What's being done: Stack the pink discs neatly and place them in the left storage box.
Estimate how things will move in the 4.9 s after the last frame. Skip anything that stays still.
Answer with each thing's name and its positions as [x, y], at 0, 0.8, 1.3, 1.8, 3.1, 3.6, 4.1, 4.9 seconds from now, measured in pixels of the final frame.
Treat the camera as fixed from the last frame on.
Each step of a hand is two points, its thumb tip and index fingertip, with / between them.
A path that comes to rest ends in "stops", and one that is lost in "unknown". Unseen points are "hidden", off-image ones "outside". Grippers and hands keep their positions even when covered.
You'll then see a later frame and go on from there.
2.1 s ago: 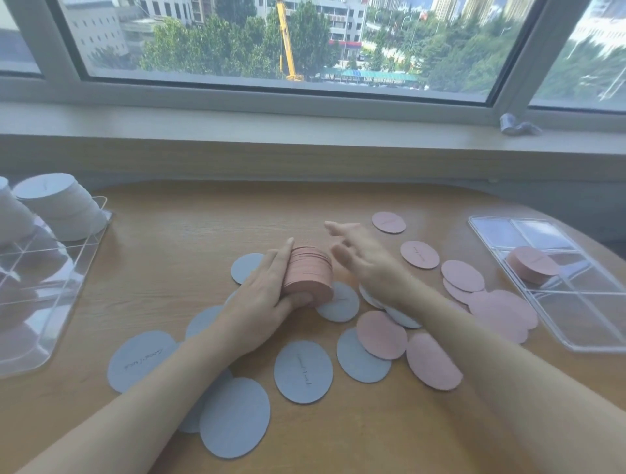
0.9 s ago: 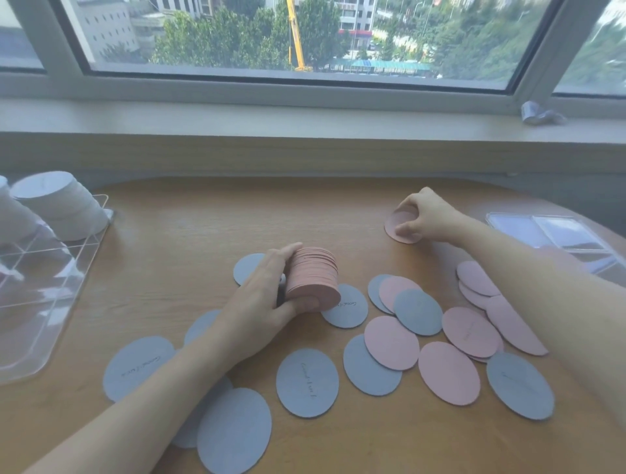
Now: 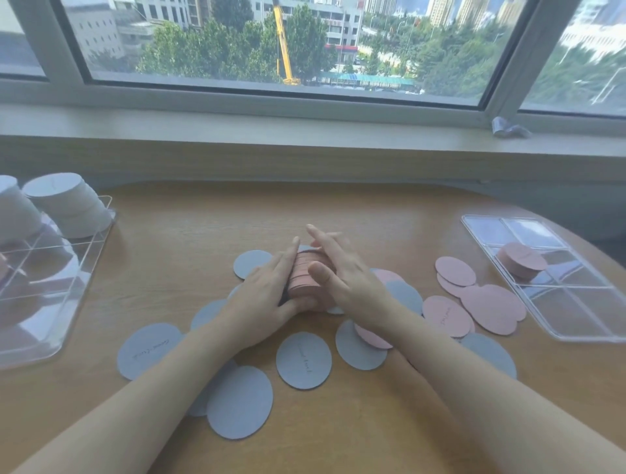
stack of pink discs: [309, 278] [313, 276] [314, 275] [316, 274] [311, 280] [315, 286] [317, 286] [324, 288]
pink disc: [387, 280] [387, 280] [387, 280] [387, 280] [387, 280] [385, 279] [329, 266] hidden
pink disc: [372, 335] [372, 335] [372, 335] [372, 335] [372, 335] [372, 335] [372, 335] [377, 321]
left hand: [318, 296]/[299, 233] [316, 296]/[299, 234] [323, 298]/[300, 232] [320, 297]/[298, 232] [316, 302]/[305, 240] [319, 313]/[313, 255] [322, 314]/[307, 242] [331, 320]/[316, 261]
right hand: [310, 261]/[305, 229] [303, 278]/[317, 259] [305, 277]/[320, 257] [306, 276]/[319, 257] [363, 255]/[368, 246] [394, 266]/[394, 261] [335, 255]/[323, 256] [382, 331]/[384, 325]

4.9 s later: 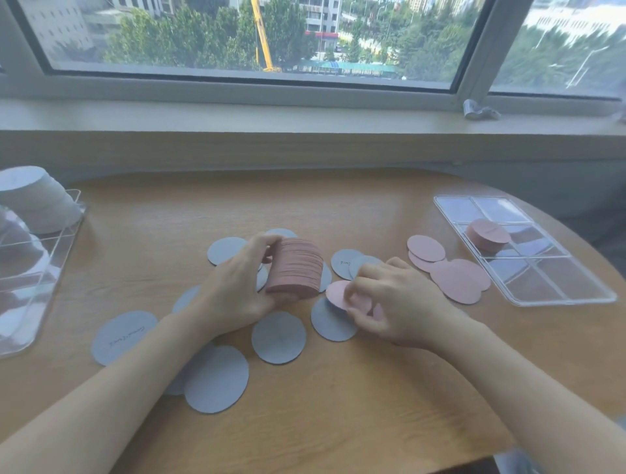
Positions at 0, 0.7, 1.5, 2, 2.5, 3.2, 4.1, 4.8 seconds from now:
stack of pink discs: [294, 268] [302, 284] stops
pink disc: [347, 296] [331, 254] hidden hidden hidden hidden hidden hidden
pink disc: [414, 290] [414, 290] [414, 290] [414, 290] [417, 293] [405, 265] [319, 262] hidden
pink disc: [428, 303] [428, 303] [428, 303] hidden hidden [403, 269] [353, 233] hidden
left hand: [301, 297]/[287, 243] [304, 310]/[301, 254] [316, 307]/[305, 241] [314, 308]/[305, 247] [313, 311]/[303, 251] [314, 313]/[306, 254] [316, 311]/[309, 245] [317, 311]/[302, 235]
right hand: [352, 305]/[355, 300] [350, 238]/[339, 239] [316, 280]/[323, 234] [395, 299]/[402, 270] [416, 310]/[414, 273] [401, 266]/[400, 251] [358, 234]/[345, 225] [327, 268]/[332, 246]

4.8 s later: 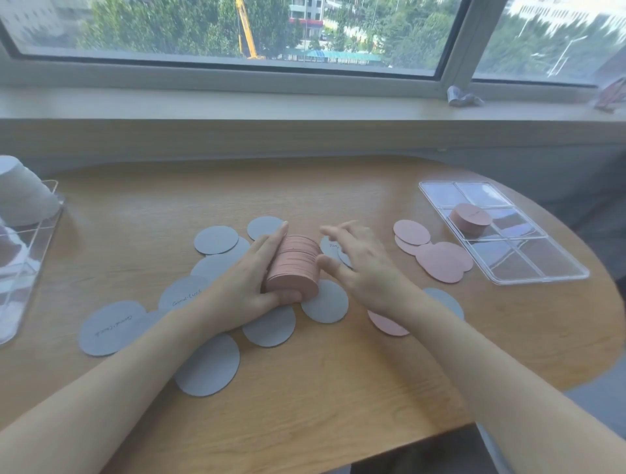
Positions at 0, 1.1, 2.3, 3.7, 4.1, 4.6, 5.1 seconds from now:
pink disc: [389, 321] [370, 268] hidden hidden hidden hidden hidden
pink disc: [439, 263] hidden [436, 261] [304, 221] hidden hidden hidden
pink disc: [457, 256] [457, 256] [453, 255] [323, 216] hidden hidden hidden
pink disc: [409, 245] [409, 245] [409, 245] [409, 245] [409, 245] [403, 242] [410, 226]
left hand: [306, 294]/[290, 220] [305, 296]/[292, 228] [301, 295]/[289, 235] [306, 301]/[279, 217] [304, 298]/[287, 223] [305, 298]/[297, 224] [304, 300]/[296, 225]
right hand: [314, 252]/[320, 230] [389, 251]/[390, 263] [441, 269]/[448, 238] [313, 228]/[313, 214] [304, 239]/[296, 209] [400, 246]/[403, 227] [423, 222]/[418, 221]

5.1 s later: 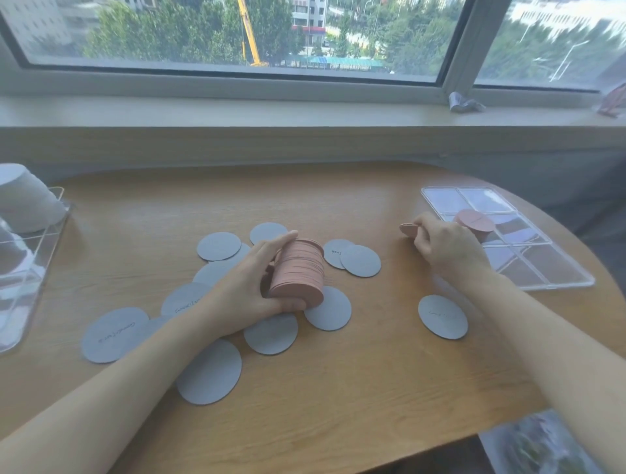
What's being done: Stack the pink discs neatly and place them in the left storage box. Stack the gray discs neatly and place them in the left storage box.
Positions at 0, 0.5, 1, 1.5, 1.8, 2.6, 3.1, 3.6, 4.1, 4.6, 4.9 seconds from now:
stack of pink discs: [298, 274] [300, 269] [299, 271] [300, 270] [296, 270] outside outside outside outside stops
pink disc: [411, 229] [300, 235] hidden hidden hidden hidden hidden hidden hidden hidden hidden
pink disc: [413, 233] [300, 238] hidden hidden hidden hidden hidden hidden hidden hidden hidden
gray disc: hidden hidden hidden [166, 346] [166, 346] [166, 346] [166, 346] [166, 346] [166, 346] [166, 346] [206, 313]
left hand: [306, 307]/[299, 232] [310, 305]/[290, 228] [315, 301]/[287, 226] [290, 302]/[277, 232] [291, 299]/[280, 239] outside outside outside outside [164, 372]/[137, 303] [192, 333]/[182, 297]
right hand: [426, 229]/[421, 228] [318, 231]/[304, 229] [302, 246]/[303, 217] [308, 295]/[312, 232] [310, 296]/[306, 231] outside outside outside/[18, 232] [39, 198]/[58, 212] [179, 371]/[162, 319] [218, 326]/[212, 296]

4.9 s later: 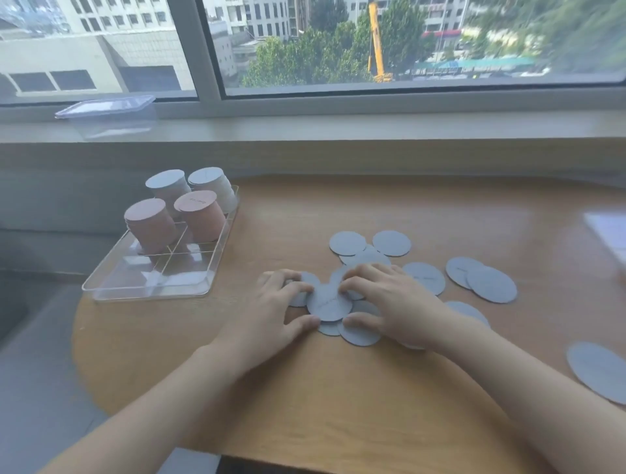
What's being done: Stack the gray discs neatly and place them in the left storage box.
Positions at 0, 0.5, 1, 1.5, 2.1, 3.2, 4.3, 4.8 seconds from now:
stack of gray discs: hidden hidden hidden [324, 274] [331, 270] [331, 261] [341, 266] [338, 264]
gray disc: [302, 288] [327, 278] [322, 284] [323, 280] hidden hidden hidden hidden
gray disc: [329, 302] [356, 271] [345, 288] [322, 273] hidden hidden hidden hidden
gray disc: [331, 325] [331, 325] [331, 325] [331, 325] [387, 273] hidden hidden hidden
gray disc: [360, 325] [360, 325] [360, 325] [360, 325] [390, 273] hidden hidden hidden
gray disc: [347, 242] [347, 242] [347, 242] [347, 242] [347, 242] [347, 242] hidden [386, 260]
gray disc: [367, 259] [367, 259] [367, 259] [367, 259] [367, 259] [377, 254] hidden [385, 283]
left hand: [320, 316]/[314, 284] [343, 299]/[341, 256] [330, 287]/[332, 255] [319, 273]/[320, 246] [319, 271]/[327, 245] [327, 266]/[333, 254] [332, 272]/[340, 240] [332, 269]/[333, 254]
right hand: [342, 316]/[338, 288] [375, 276]/[375, 279] [362, 300]/[362, 297] [365, 325]/[352, 282] [379, 271]/[391, 253] [364, 241]/[390, 236] [369, 261]/[345, 240] [380, 276]/[389, 238]

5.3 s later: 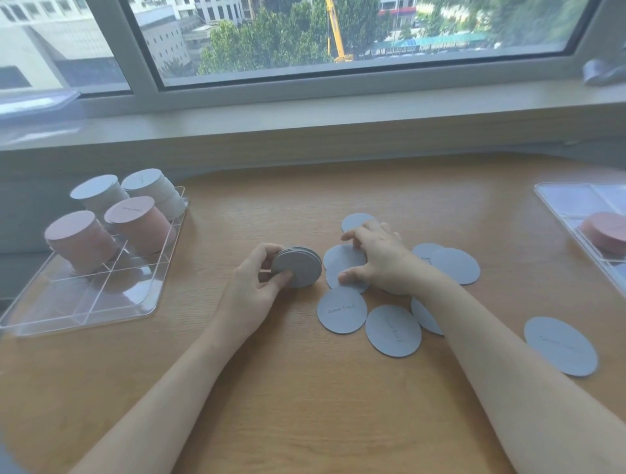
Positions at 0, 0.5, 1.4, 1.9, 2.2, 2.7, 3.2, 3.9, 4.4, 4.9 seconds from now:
stack of gray discs: [296, 267] [300, 268] [297, 266] [303, 266] [303, 268] stops
gray disc: [341, 310] [341, 310] [347, 287] hidden hidden hidden hidden hidden hidden hidden
gray disc: [344, 260] [335, 250] hidden hidden hidden hidden hidden hidden hidden hidden
gray disc: [346, 278] [336, 254] hidden hidden hidden hidden hidden hidden hidden hidden
gray disc: [358, 223] [358, 223] [358, 223] [358, 223] [358, 225] [332, 253] hidden hidden hidden hidden
gray disc: [426, 252] [426, 252] [426, 252] [426, 252] [426, 252] [426, 252] [416, 254] [404, 257] [389, 245] hidden
gray disc: [455, 265] [455, 265] [455, 265] [455, 265] [455, 265] [455, 265] [446, 271] [435, 280] [411, 251] hidden
left hand: [289, 272]/[290, 257] [292, 274]/[295, 257] [288, 273]/[292, 261] [295, 275]/[296, 251] [296, 276]/[295, 259] [296, 275]/[298, 259] [299, 278]/[297, 263] [298, 278]/[298, 264] [300, 280]/[300, 266] [309, 279]/[314, 255]
right hand: [336, 274]/[341, 237] [329, 242]/[332, 236] [351, 285]/[355, 265] [329, 242]/[321, 243] [350, 245]/[359, 218] [348, 231]/[340, 239] [388, 250]/[402, 234] [399, 274]/[414, 240] [390, 241]/[406, 227] [304, 263]/[308, 265]

